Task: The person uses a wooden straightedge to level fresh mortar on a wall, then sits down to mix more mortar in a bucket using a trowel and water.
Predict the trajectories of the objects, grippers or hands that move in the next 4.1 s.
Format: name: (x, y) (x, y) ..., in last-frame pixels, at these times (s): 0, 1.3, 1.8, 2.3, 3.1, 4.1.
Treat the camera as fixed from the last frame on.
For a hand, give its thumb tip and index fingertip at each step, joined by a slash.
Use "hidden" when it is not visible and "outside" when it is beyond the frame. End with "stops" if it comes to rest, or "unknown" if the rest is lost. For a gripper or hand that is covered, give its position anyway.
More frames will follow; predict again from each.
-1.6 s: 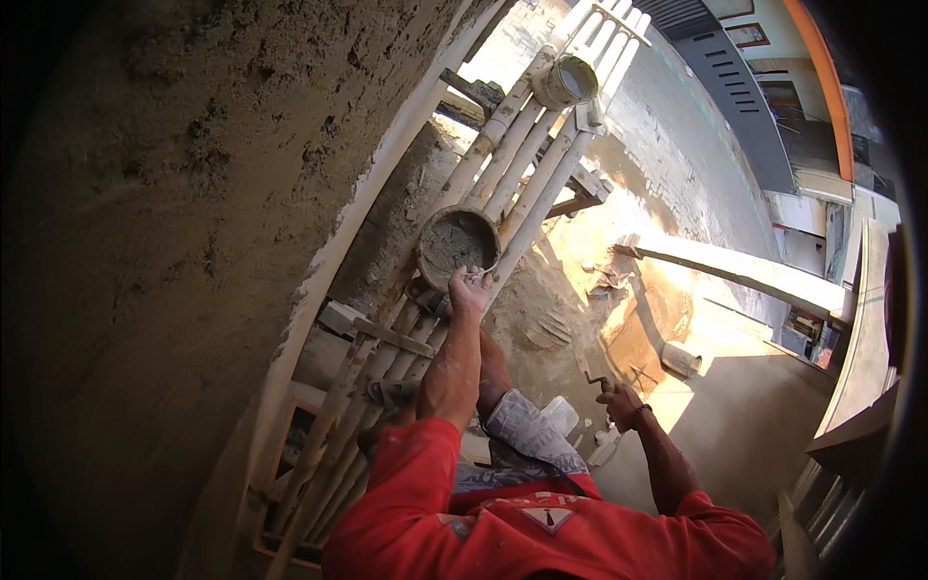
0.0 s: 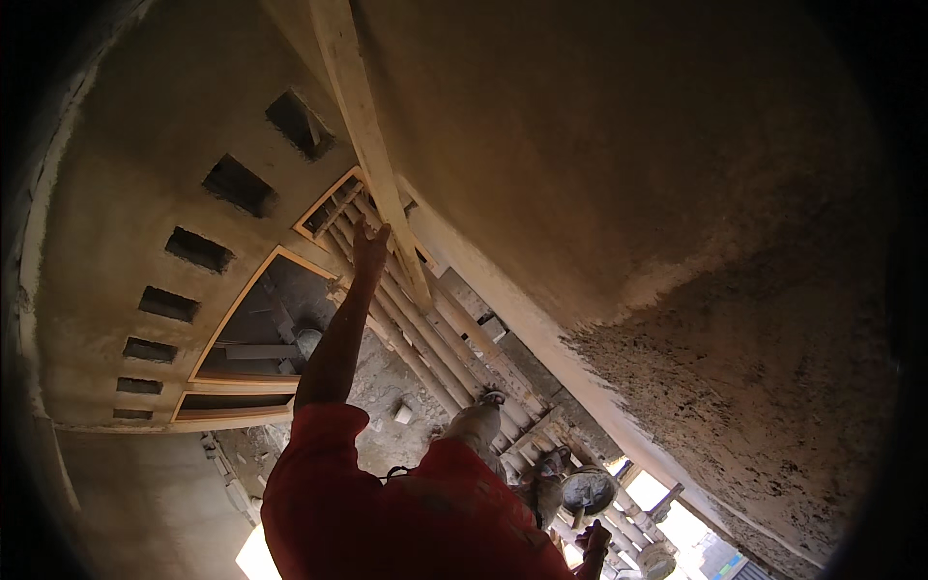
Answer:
long wooden straightedge: (368, 145) (337, 157) (408, 245) (440, 271) (515, 311) (538, 319)
wooden-handled metal trowel: (581, 518) (592, 499) (590, 508) stops
left hand: (389, 226)/(364, 217) (359, 196)/(357, 187) (322, 161)/(383, 153) (371, 164)/(422, 171) (450, 226)/(450, 229) (485, 249)/(488, 251)
right hand: (597, 518)/(587, 529) (614, 463)/(611, 461) (519, 369)/(515, 373) (522, 349)/(510, 348) (563, 367)/(560, 364) (574, 360)/(572, 355)

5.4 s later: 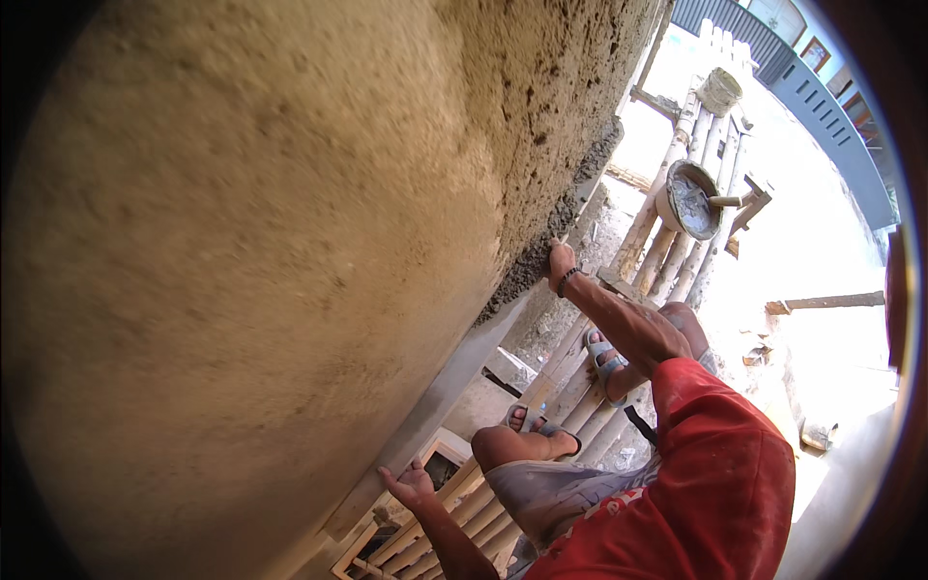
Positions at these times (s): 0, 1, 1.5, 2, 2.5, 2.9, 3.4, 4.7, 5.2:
long wooden straightedge: (486, 333) (471, 338) (451, 350) (443, 390) (557, 438) (697, 385) (744, 17) hidden hidden
left hand: (377, 469)/(381, 453) (315, 535)/(326, 517) (286, 562)/(295, 544) outside/(269, 579) outside unknown
right hand: (551, 236)/(544, 245) (539, 252)/(538, 253) (518, 264)/(524, 268) (521, 308)/(518, 306) (652, 287)/(630, 293) (699, 233)/(685, 226) (714, 174)/(700, 170) (750, 182)/(742, 201) (719, 219)/(702, 215)

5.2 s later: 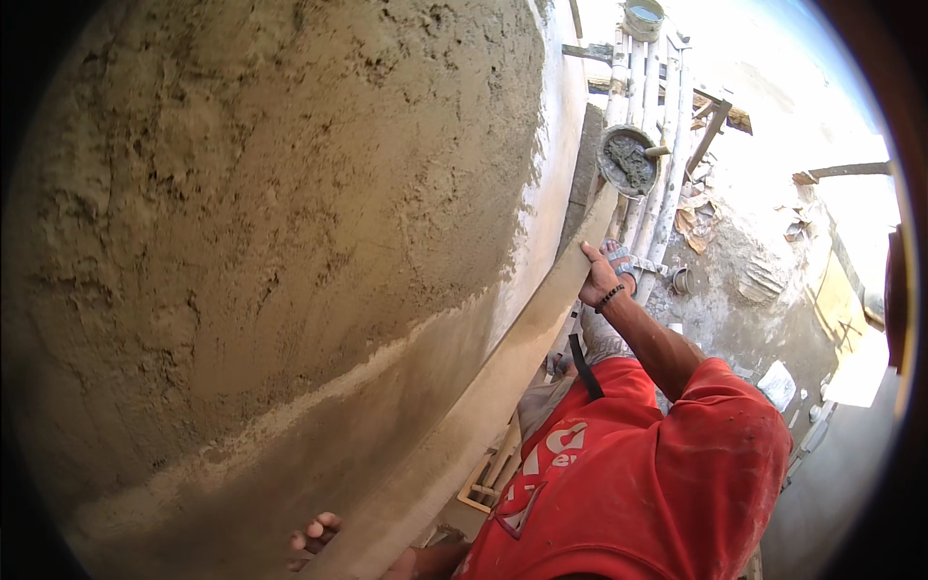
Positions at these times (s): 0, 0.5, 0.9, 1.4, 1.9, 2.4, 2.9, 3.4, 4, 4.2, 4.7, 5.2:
long wooden straightedge: (500, 384) (509, 358) (524, 305) (512, 290) (503, 277) (490, 300) (477, 318) (465, 332) (442, 359) (432, 364) (461, 384) (508, 382)
left hand: outside/(293, 573) (419, 516)/(418, 501) (457, 447)/(462, 439) (457, 419)/(461, 411) (454, 409)/(457, 398) (442, 431)/(445, 424) (428, 455)/(432, 446) (417, 474)/(424, 464) (400, 497)/(403, 488) (396, 506)/(400, 497) (399, 523)/(405, 514) (400, 528)/(400, 512)
right hand: (581, 244)/(569, 244) (547, 256)/(541, 260) (542, 257)/(543, 258) (531, 239)/(528, 242) (521, 199)/(525, 202) (507, 221)/(515, 223) (498, 240)/(502, 240) (480, 259)/(484, 258) (446, 294)/(461, 283) (432, 318)/(444, 306) (469, 349)/(466, 349) (565, 282)/(555, 285)

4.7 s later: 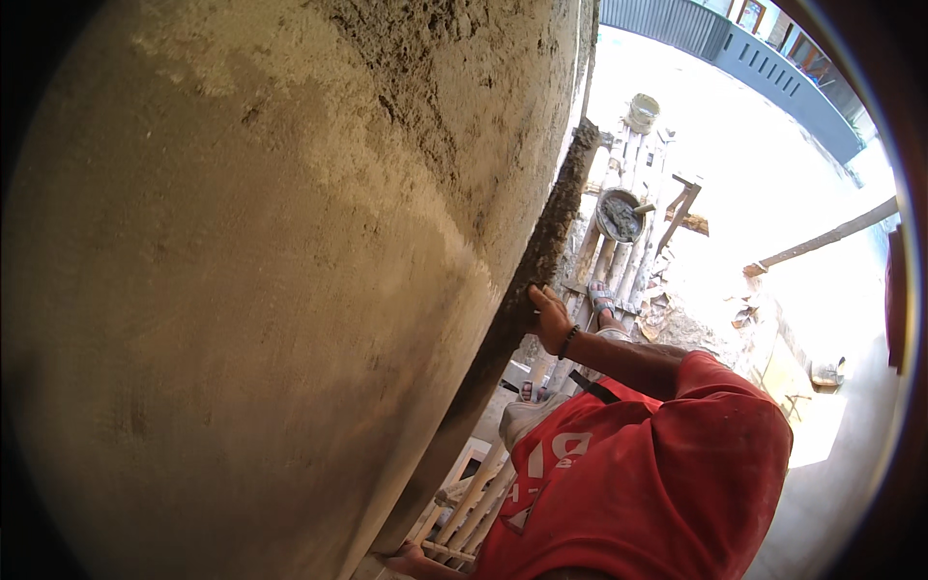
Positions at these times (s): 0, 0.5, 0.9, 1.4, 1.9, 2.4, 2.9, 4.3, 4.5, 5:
long wooden straightedge: (497, 348) (555, 337) (569, 316) (590, 232) (580, 131) (684, 76) (644, 118) (678, 99) (681, 94) (654, 120)
wooden-handled metal trowel: (635, 212) (635, 212) (635, 212) (635, 212) (635, 212) (635, 212) (635, 211) (627, 201) (626, 216) (619, 235)
left hand: (368, 553)/(373, 545) (403, 536)/(395, 519) (415, 513)/(389, 494) (601, 279)/(520, 228) (682, 28)/outside (698, 29)/(676, 8) (672, 53)/(655, 35) (702, 88)/(662, 39) (701, 57)/(667, 27) (680, 2)/outside
right hand: (531, 288)/(523, 293) (597, 260)/(586, 267) (612, 243)/(599, 247) (619, 214)/(607, 221) (627, 202)/(611, 214) (649, 252)/(645, 261) (646, 210)/(652, 206) (673, 227)/(672, 205) (653, 231)/(654, 221) (629, 236)/(632, 240)

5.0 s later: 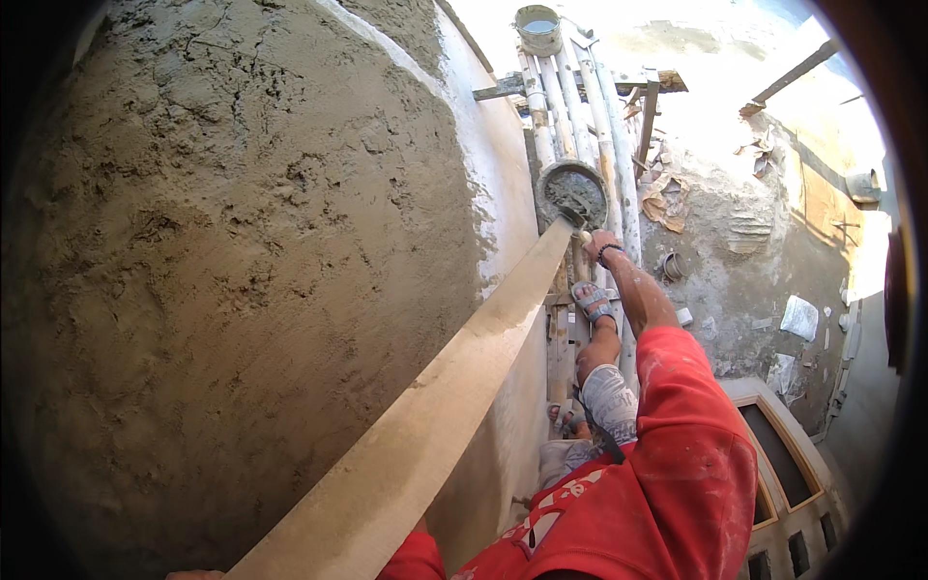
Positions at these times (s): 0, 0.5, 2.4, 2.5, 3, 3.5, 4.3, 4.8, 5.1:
long wooden straightedge: (450, 399) (426, 477) (503, 378) (503, 371) (485, 355) (470, 371) (424, 451) (382, 476) (444, 477)
wooden-handled metal trowel: (580, 228) (592, 198) stops
right hand: (588, 245)/(595, 241) (590, 208)/(604, 194) (501, 324)/(502, 327) (502, 316)/(503, 319) (478, 285)/(480, 283) (458, 291)/(465, 283) (395, 371)/(406, 351) (363, 517)/(374, 502) (432, 487)/(428, 476)

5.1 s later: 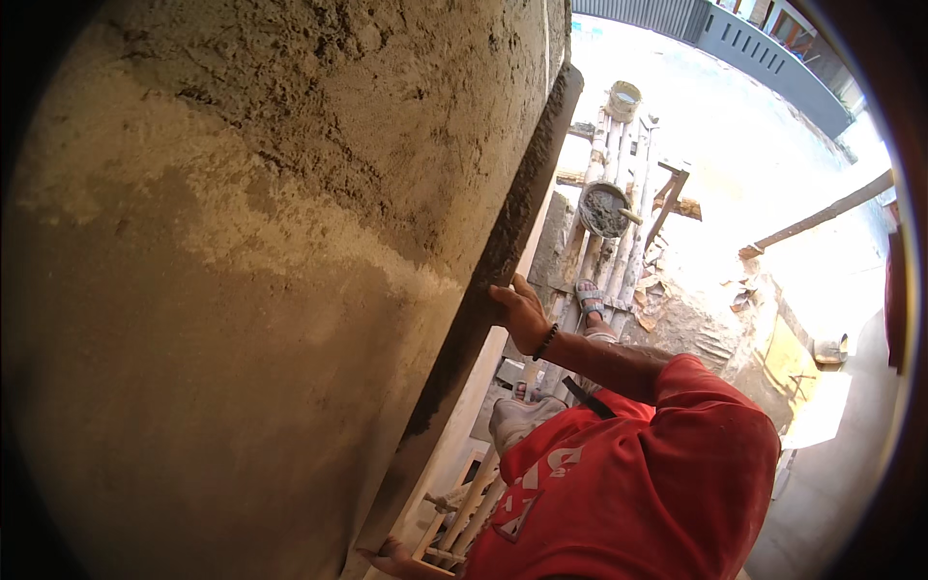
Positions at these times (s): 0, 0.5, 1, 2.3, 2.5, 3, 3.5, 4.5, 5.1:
long wooden straightedge: (471, 326) (506, 330) (503, 299) (480, 244) (463, 257) (416, 256) (446, 317) (556, 324) (573, 260)
left hand: (356, 550)/(358, 538) (420, 468)/(423, 460) (445, 417)/(446, 414) (404, 452)/(408, 436) (388, 479)/(389, 465) (344, 538)/(349, 525) (352, 566)/(354, 554) (403, 564)/(368, 536) (566, 372)/(395, 337)
right hand: (493, 288)/(489, 281) (533, 271)/(531, 270) (522, 247)/(516, 252) (500, 172)/(505, 175) (487, 175)/(493, 179) (418, 234)/(440, 222) (458, 319)/(462, 299) (600, 235)/(591, 238) (614, 210)/(604, 214)

